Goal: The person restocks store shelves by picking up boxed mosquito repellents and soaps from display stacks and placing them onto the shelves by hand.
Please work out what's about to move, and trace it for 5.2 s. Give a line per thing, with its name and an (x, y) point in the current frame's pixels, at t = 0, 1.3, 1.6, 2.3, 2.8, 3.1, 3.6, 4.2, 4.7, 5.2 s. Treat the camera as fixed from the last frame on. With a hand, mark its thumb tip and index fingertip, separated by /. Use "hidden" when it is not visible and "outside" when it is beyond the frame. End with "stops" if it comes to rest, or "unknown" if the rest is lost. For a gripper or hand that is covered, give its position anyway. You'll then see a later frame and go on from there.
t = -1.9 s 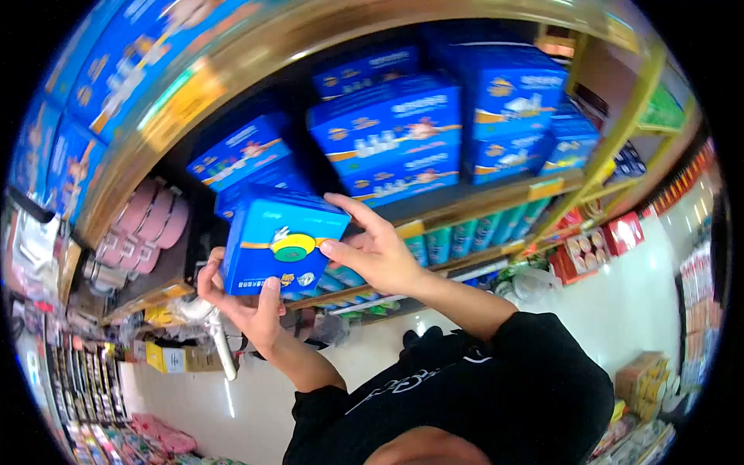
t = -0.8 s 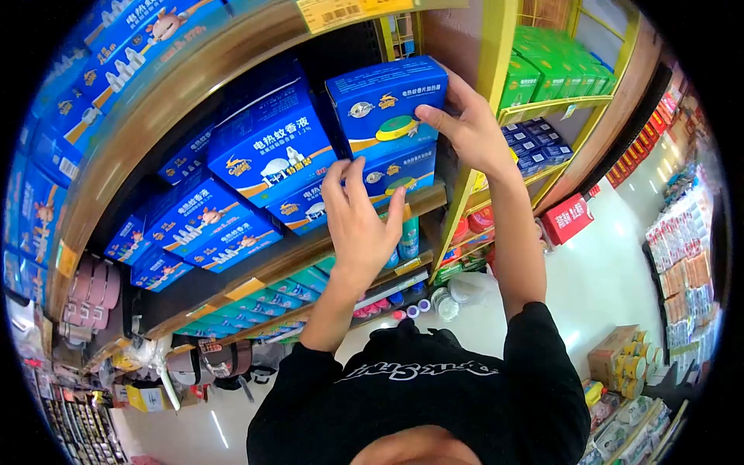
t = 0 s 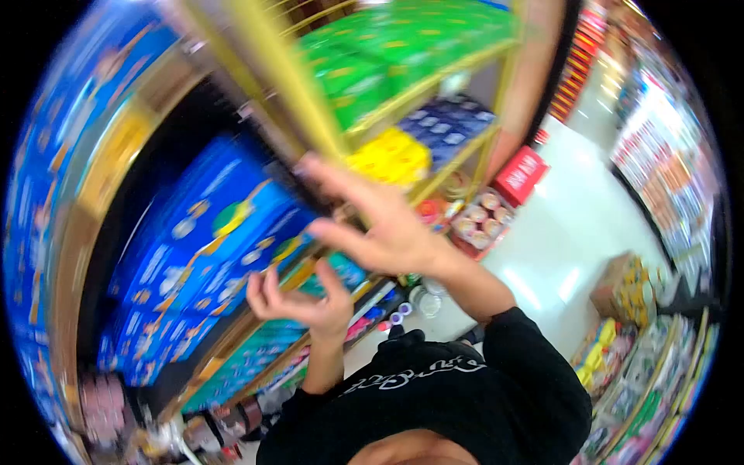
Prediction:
yellow and blue soap pack: hidden hidden hidden hidden (690, 158) (690, 158) (690, 156) (693, 179) (680, 198) (667, 246)
left hand: (319, 258)/(269, 267) (643, 202)/(643, 202) (656, 190)/(656, 194) (670, 159)/(669, 159) (687, 156)/(687, 154) (687, 155)/(685, 151) (689, 153)/(690, 146) (697, 171)/(696, 175) (687, 194)/(679, 194) (680, 242)/(672, 246)
right hand: (319, 231)/(310, 164) (656, 178)/(650, 188) (666, 179)/(659, 186) (671, 155)/(670, 156) (685, 156)/(688, 162) (690, 160)/(693, 165) (694, 156)/(696, 158) (695, 173)/(698, 181) (685, 187)/(686, 192) (674, 230)/(668, 235)

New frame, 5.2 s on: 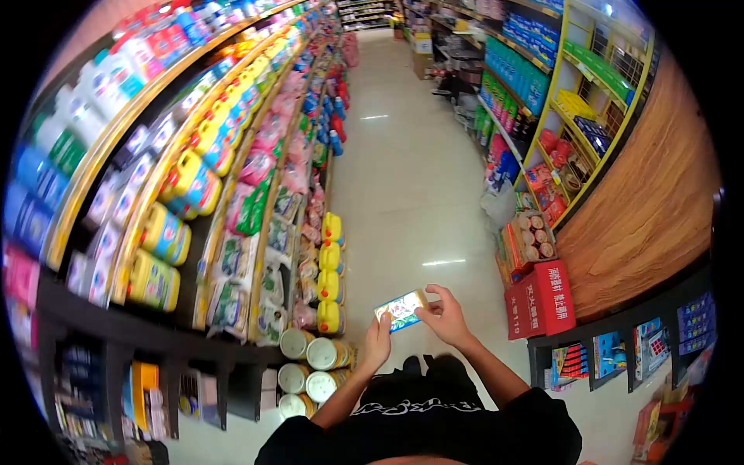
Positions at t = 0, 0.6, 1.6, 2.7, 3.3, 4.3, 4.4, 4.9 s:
yellow and blue soap pack: (401, 310) (395, 150) (372, 55) (352, 24) (330, 13) (298, 9) (298, 9) (308, 4)
left hand: (386, 315)/(390, 317) (386, 155)/(386, 156) (367, 56)/(367, 58) (352, 27)/(348, 27) (329, 19)/(324, 16) (303, 12)/(299, 11) (303, 11)/(300, 11) (325, 21)/(322, 20)
right hand: (418, 312)/(428, 290) (402, 136)/(404, 136) (377, 51)/(379, 52) (356, 26)/(357, 23) (334, 14)/(332, 11) (299, 10)/(297, 10) (298, 10)/(297, 11) (317, 11)/(317, 11)

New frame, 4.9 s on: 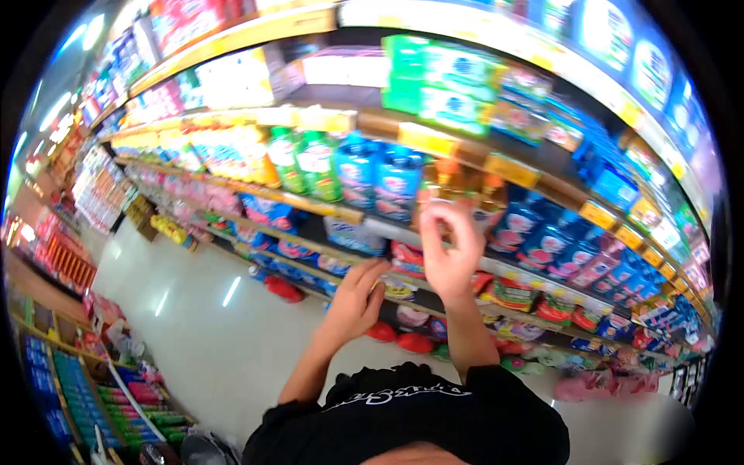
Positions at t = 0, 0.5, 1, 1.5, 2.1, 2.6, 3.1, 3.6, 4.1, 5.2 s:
left hand: (381, 285)/(387, 266) (209, 315)/(211, 306) (134, 292)/(139, 293) (99, 283)/(103, 285) (94, 259)/(95, 262) (88, 244)/(90, 247) (82, 216)/(83, 216) (85, 210)/(86, 213) (88, 194)/(90, 196) (97, 173)/(95, 173)
right hand: (428, 214)/(431, 209) (207, 285)/(214, 295) (128, 274)/(130, 281) (103, 264)/(101, 267) (99, 255)/(102, 253) (88, 241)/(90, 240) (90, 223)/(94, 222) (85, 206)/(87, 205) (92, 195)/(94, 194) (97, 170)/(99, 166)

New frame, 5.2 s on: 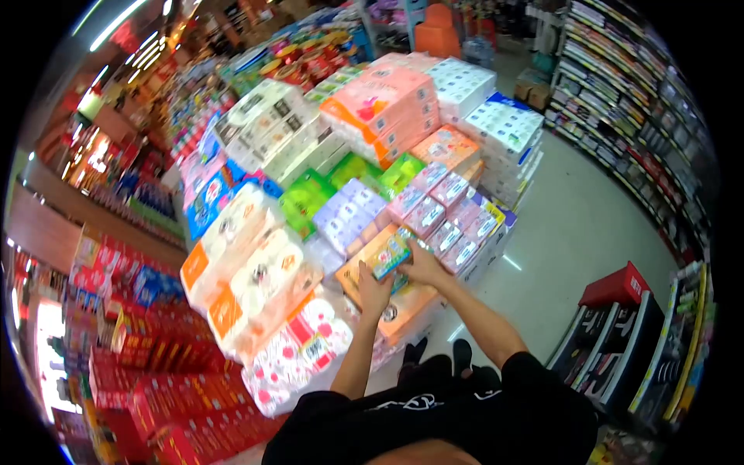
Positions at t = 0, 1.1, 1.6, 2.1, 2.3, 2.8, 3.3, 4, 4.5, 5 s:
yellow and blue soap pack: (389, 255) outside outside hidden hidden hidden hidden hidden hidden hidden
left hand: (391, 275)/(361, 260) outside outside unknown
right hand: (397, 267)/(401, 240) outside outside unknown

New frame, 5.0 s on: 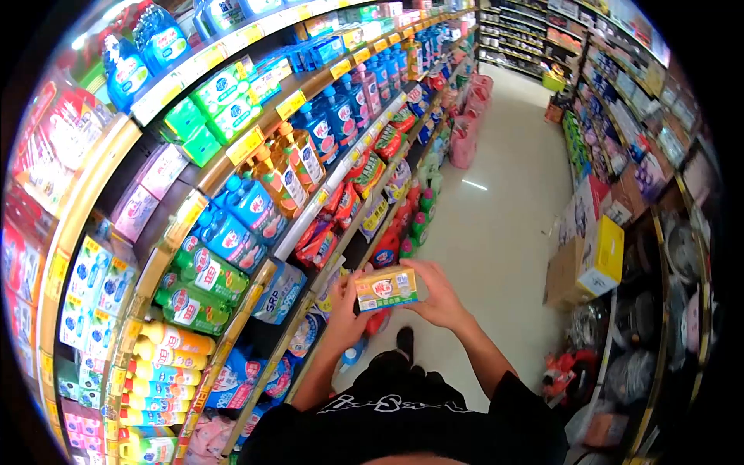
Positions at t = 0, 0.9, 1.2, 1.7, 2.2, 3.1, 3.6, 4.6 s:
yellow and blue soap pack: (387, 288) (302, 53) (291, 56) (281, 56) hidden hidden hidden hidden
left hand: (377, 308)/(358, 273) (298, 68)/(288, 55) (291, 69)/(280, 61) (290, 71)/(277, 67) (541, 111)/(535, 111) outside outside unknown
right hand: (403, 305)/(405, 260) (318, 61)/(309, 42) (310, 62)/(295, 48) (296, 65)/(291, 55) (321, 124)/(322, 118) outside outside unknown

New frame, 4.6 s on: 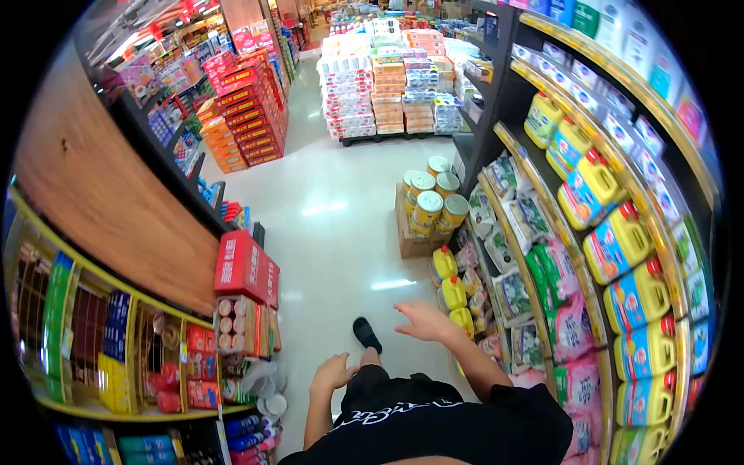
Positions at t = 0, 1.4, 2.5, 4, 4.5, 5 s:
yellow and blue soap pack: hidden hidden (383, 56) (402, 73) (398, 107) (387, 167)
left hand: (358, 369)/(347, 357) (343, 114)/(338, 116) (380, 59)/(377, 62) (398, 82)/(403, 83) (396, 114)/(406, 116) (391, 171)/(404, 176)
right hand: (397, 330)/(396, 306) (364, 88)/(366, 86) (388, 59)/(392, 61) (397, 76)/(402, 79) (393, 111)/(387, 118) (382, 172)/(366, 177)

